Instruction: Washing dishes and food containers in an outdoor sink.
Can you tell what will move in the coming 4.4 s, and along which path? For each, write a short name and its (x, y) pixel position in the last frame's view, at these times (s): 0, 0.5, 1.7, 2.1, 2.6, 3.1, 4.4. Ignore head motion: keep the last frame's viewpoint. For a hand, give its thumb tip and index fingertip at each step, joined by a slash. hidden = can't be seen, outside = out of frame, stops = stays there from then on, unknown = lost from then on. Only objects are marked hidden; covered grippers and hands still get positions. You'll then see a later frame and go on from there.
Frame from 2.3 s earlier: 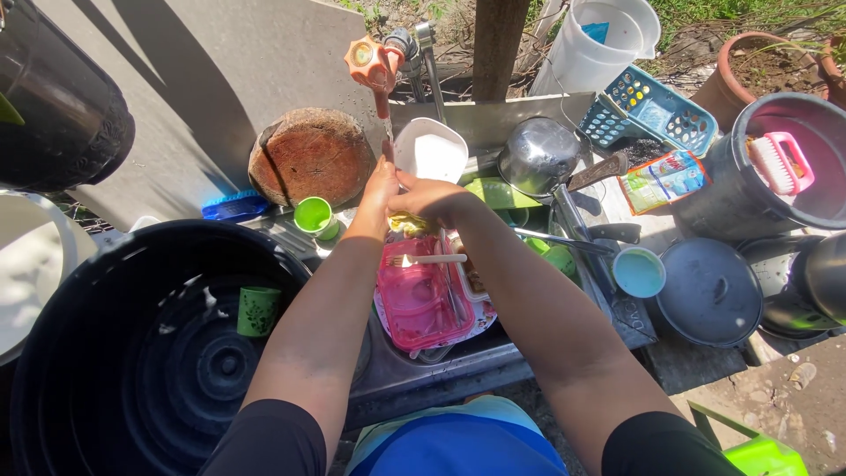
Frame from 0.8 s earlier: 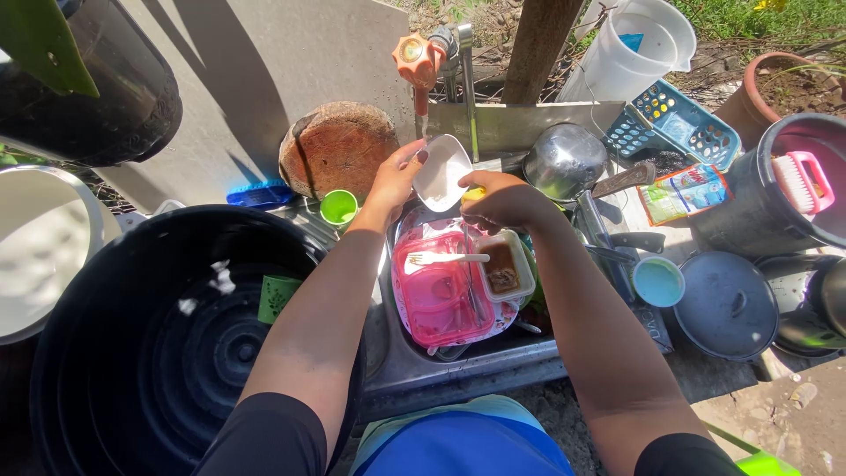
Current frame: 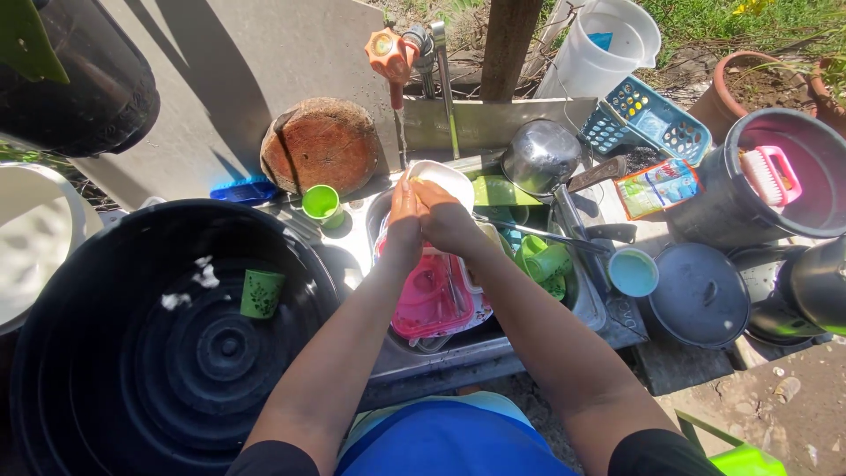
white square bowl: (440, 188) (419, 217) (420, 212) (419, 208) (412, 223) (414, 213) (426, 224)
yellow sponge: (442, 206) (429, 213) (423, 246) (428, 243) (434, 240) (439, 222) (431, 224)
left hand: (399, 184)/(407, 172) (389, 201)/(404, 188) (391, 189)/(406, 189) (392, 227)/(390, 202) (383, 223)/(395, 218) (384, 220)/(396, 215) (402, 224)/(416, 237)
right hand: (426, 205)/(424, 178) (422, 221)/(419, 210) (433, 254)/(421, 245) (425, 254)/(413, 246) (435, 255)/(421, 244) (442, 245)/(429, 233) (424, 247)/(418, 235)

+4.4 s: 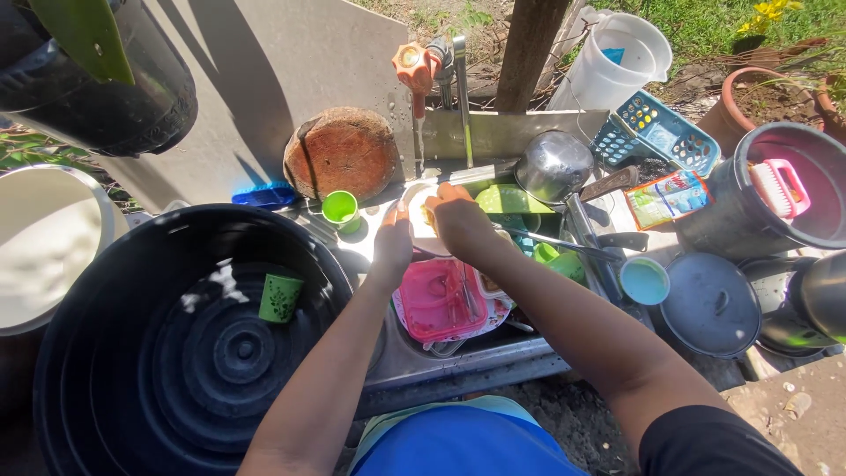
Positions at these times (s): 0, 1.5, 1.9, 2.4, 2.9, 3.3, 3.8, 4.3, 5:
white square bowl: (424, 216) (412, 191) (420, 215) (426, 213) (419, 219) (416, 199) (423, 221) (417, 208) (423, 202)
yellow sponge: (430, 212) (404, 194) (423, 165) (447, 173) (430, 174) (452, 178) (451, 176) (451, 175) (466, 187)
left hand: (401, 214)/(415, 227) (410, 204)/(420, 202) (413, 205)/(419, 200) (420, 221)/(421, 197) (438, 230)/(429, 202) (436, 218)/(429, 196) (443, 229)/(433, 199) (432, 224)/(420, 196) (441, 227)/(427, 202)
right hand: (422, 234)/(417, 222) (421, 194)/(415, 175) (425, 168)/(414, 164) (440, 170)/(430, 170) (427, 178)/(420, 177) (449, 176)/(435, 177) (424, 175)/(417, 174) (459, 175)/(448, 182) (439, 185)/(422, 185)

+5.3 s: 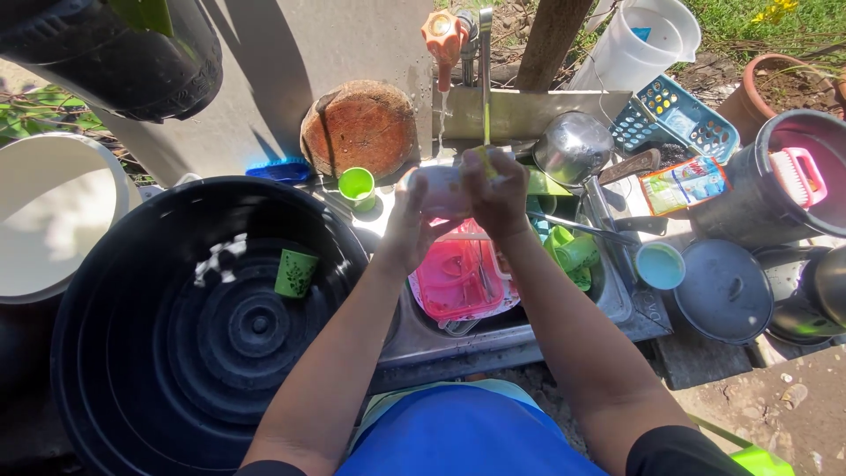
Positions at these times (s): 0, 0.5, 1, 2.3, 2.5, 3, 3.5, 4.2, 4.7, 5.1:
white square bowl: (440, 193) (437, 179) (437, 193) (433, 199) (447, 215) (425, 197) (424, 201) (413, 207) (433, 213) (417, 203)
yellow sponge: (486, 163) (464, 177) (445, 190) (473, 193) (478, 194) (421, 187) (436, 170) (449, 178) (457, 183) (434, 209)
left hand: (428, 180)/(435, 181) (404, 178)/(420, 176) (416, 188)/(422, 171) (405, 190)/(409, 178) (415, 191)/(423, 187) (410, 181)/(424, 187) (415, 185)/(423, 181) (398, 186)/(420, 186) (386, 187)/(409, 182) (377, 186)/(399, 185)
right hand: (473, 162)/(463, 163) (422, 209)/(418, 202) (439, 198)/(442, 190) (431, 245)/(422, 230) (463, 216)/(452, 197) (428, 200)/(434, 192) (436, 181)/(429, 174) (416, 183)/(413, 182) (459, 173)/(452, 180) (438, 217)/(433, 185)

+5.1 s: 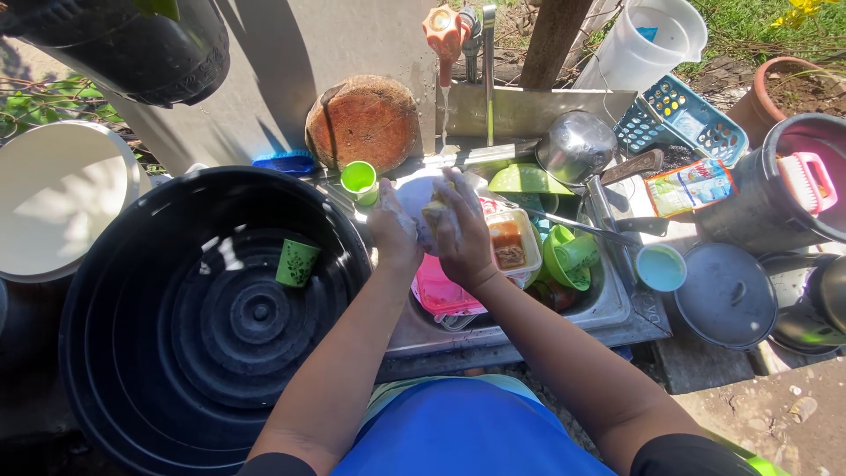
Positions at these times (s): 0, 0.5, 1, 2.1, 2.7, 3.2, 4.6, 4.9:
white square bowl: (419, 200) (442, 208) (446, 207) (433, 209) (416, 210) (396, 216) (300, 264) (300, 264)
yellow sponge: (435, 205) (469, 177) (485, 205) (442, 219) (416, 223) (414, 209) (483, 235) (475, 199)
white plastic fork: hidden hidden hidden hidden hidden hidden (466, 221) (453, 183)
left hand: (380, 181)/(402, 181) (391, 176)/(413, 176) (402, 172)/(422, 204) (408, 187)/(419, 181) (391, 188)/(400, 179) (381, 214)/(371, 192) (474, 221)/(453, 218) (459, 177)/(463, 170)
right hand: (439, 214)/(434, 182) (470, 173)/(462, 165) (476, 163)/(463, 171) (439, 238)/(435, 227) (416, 238)/(417, 224) (425, 219)/(423, 213) (478, 252)/(493, 239) (463, 208)/(479, 191)

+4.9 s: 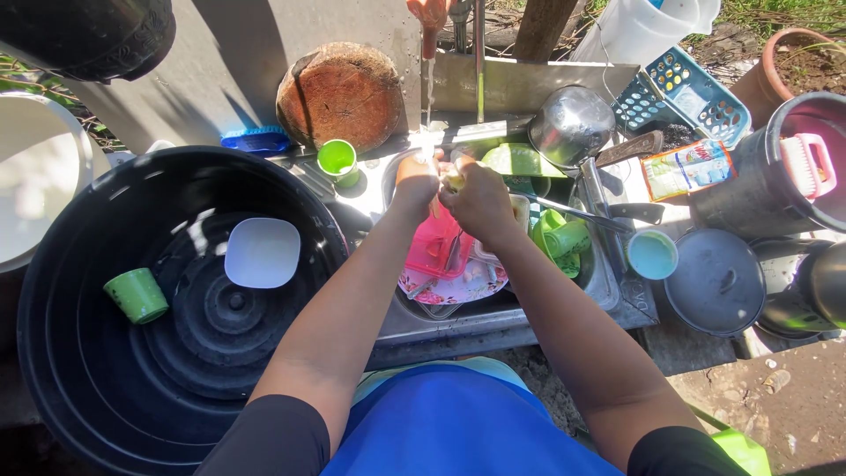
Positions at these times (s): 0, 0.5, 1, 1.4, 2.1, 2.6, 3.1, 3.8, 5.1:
yellow sponge: (452, 182) (469, 173) (470, 188) (470, 197) (466, 145) (456, 151) (456, 150) (511, 124) (467, 145)
white plastic fork: (434, 165) (432, 141) (421, 149) (419, 148) (440, 219) (440, 198) (441, 193) (456, 169) (448, 168)
left hand: (439, 160)/(444, 152) (432, 116)/(434, 123) (427, 128)/(434, 130) (419, 110)/(428, 145) (439, 139)/(460, 159) (451, 174)/(458, 189) (447, 182)/(459, 188) (453, 182)/(467, 183) (451, 178)/(460, 183)
right hand: (440, 192)/(456, 175) (464, 161)/(468, 152) (470, 172)/(474, 168) (470, 179)/(471, 176) (453, 153)/(452, 135) (454, 155)/(457, 142) (456, 160)/(451, 159) (498, 137)/(500, 143) (457, 162)/(450, 172)

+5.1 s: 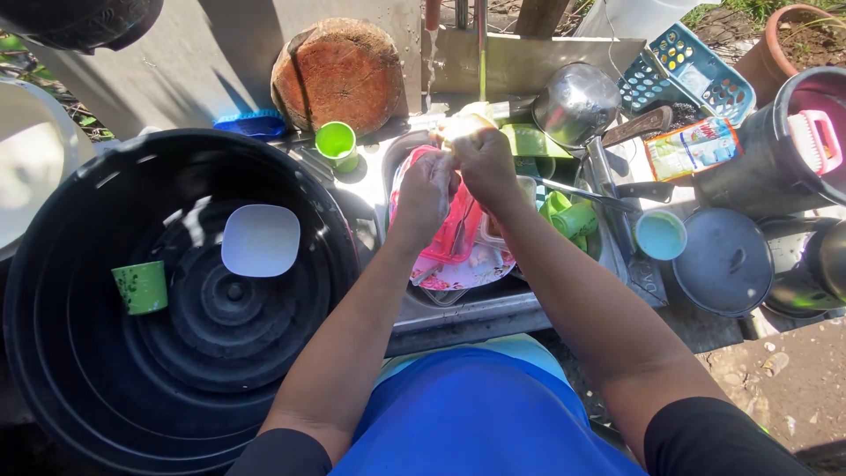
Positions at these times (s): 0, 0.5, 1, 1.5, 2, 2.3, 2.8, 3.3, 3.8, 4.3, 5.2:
yellow sponge: (463, 130) (481, 113) (478, 122) (471, 131) (479, 122) (484, 122) (480, 127) (485, 127) (478, 124) (446, 161) (448, 168)
white plastic fork: (444, 153) (456, 143) (454, 146) (457, 133) (454, 147) (460, 149) (458, 155) (469, 162) (458, 140) (432, 130) (430, 133)
left hand: (447, 164)/(456, 169) (454, 159)/(464, 160) (458, 150)/(464, 159) (456, 152)/(461, 161) (452, 157)/(456, 166) (461, 161)/(464, 167) (456, 164)/(461, 169) (466, 156)/(477, 163) (460, 152)/(469, 162) (430, 149)/(438, 161) (423, 124)/(434, 130)
right hand: (453, 147)/(446, 158) (465, 134)/(459, 148) (463, 135)/(458, 131) (465, 141)/(455, 144) (470, 138)/(477, 114) (476, 138)/(469, 145) (471, 139)/(466, 132) (473, 134)/(468, 139) (460, 151)/(461, 155) (437, 169)/(440, 166) (445, 186)/(450, 178)

